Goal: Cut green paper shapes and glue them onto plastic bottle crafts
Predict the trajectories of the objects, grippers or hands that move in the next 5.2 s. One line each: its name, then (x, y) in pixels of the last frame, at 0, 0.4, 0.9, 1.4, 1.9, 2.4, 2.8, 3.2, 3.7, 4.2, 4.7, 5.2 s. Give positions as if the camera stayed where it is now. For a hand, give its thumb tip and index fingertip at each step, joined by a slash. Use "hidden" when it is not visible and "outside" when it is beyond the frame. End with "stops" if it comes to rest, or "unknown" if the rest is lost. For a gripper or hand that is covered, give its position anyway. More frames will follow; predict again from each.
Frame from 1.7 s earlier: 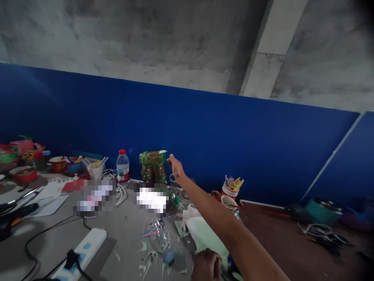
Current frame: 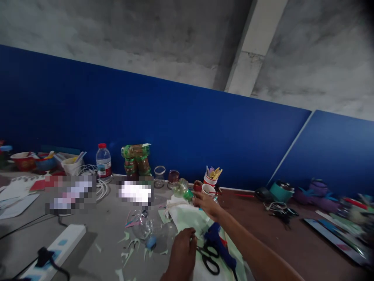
green bottle-top goblet craft: (184, 190) (213, 221) (221, 211) (223, 212) (223, 213) (224, 214) (225, 213) (220, 212) (214, 213) (203, 223) stops
left hand: (193, 237)/(196, 231) (196, 236)/(195, 227) (202, 243)/(198, 228) unknown
right hand: (190, 199)/(187, 196) (221, 239)/(211, 225) (226, 226)/(220, 223) (229, 225)/(224, 228) (228, 226)/(224, 228) (230, 225)/(223, 228) (230, 224)/(222, 227) (226, 223)/(218, 226) (226, 224)/(216, 232) (213, 239)/(202, 226) (213, 256)/(202, 227) (210, 254)/(201, 228)

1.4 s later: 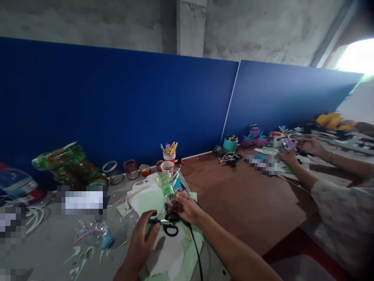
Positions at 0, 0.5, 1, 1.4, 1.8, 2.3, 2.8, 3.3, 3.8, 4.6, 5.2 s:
green bottle-top goblet craft: (167, 188) (167, 189) (167, 190) (168, 188) (165, 189) (161, 192) (151, 206) (151, 207) (152, 207) (157, 202) (157, 201)
brown bottle craft with green paper trim: (58, 157) (58, 157) (58, 157) (58, 157) (58, 157) (58, 157) (58, 157) (58, 157) (58, 157) (28, 233) (23, 221)
right hand: (175, 196)/(175, 199) (174, 197)/(174, 200) (175, 196)/(174, 200) (175, 195)/(173, 199) (173, 195)/(170, 200) (172, 197)/(167, 207) (164, 214)/(155, 207) (166, 228)/(154, 208) (162, 228)/(155, 209) (164, 217)/(158, 211) (165, 216)/(158, 210)

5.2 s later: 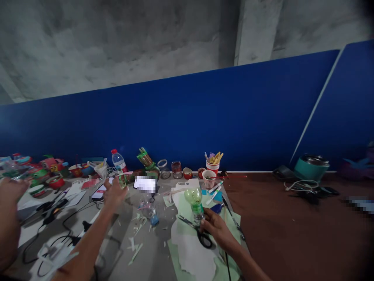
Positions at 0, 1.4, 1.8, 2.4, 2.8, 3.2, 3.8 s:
brown bottle craft with green paper trim: (121, 183) (169, 177) (168, 182) (166, 185) (167, 183) (167, 180) (166, 179)
left hand: (127, 185)/(117, 178) (167, 163)/(161, 157) unknown

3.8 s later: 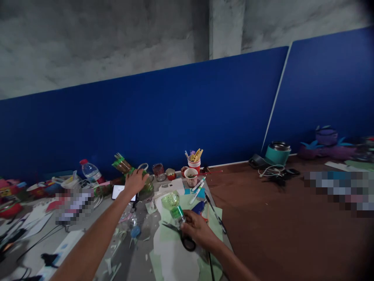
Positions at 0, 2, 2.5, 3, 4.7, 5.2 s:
brown-green bottle craft with pink top: (111, 185) (108, 169) (113, 167) (115, 168) (111, 168) (117, 166)
brown-green bottle craft with pale top: (123, 165) (123, 165) (123, 165) (123, 165) (123, 165) (117, 160)
left hand: (147, 173)/(144, 169) (110, 173)/(109, 167) (114, 168)/(115, 162) (119, 171)/(115, 161) (119, 169)/(115, 163) unknown

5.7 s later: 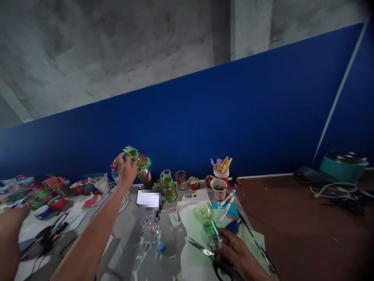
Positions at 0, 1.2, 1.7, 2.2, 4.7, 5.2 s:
brown-green bottle craft with pale top: (138, 159) (135, 176) (136, 178) (138, 181) hidden hidden
left hand: (135, 162)/(134, 158) (136, 179)/(133, 174) unknown

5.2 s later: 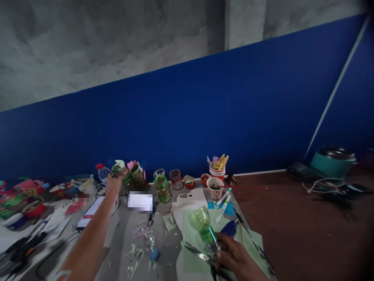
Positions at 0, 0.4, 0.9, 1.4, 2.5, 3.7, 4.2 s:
green bottle-top goblet craft: (204, 227) (204, 228) (206, 227) (199, 241) (190, 234) (189, 234) (190, 239)
black-handled scissors: (209, 261) (209, 261) (209, 261) (209, 261) (219, 269) (215, 272) (216, 273)
right hand: (215, 251)/(204, 240) (215, 252)/(205, 242) (216, 256)/(210, 243) (213, 269)/(207, 238) (218, 269)/(207, 241) outside/(199, 276) outside

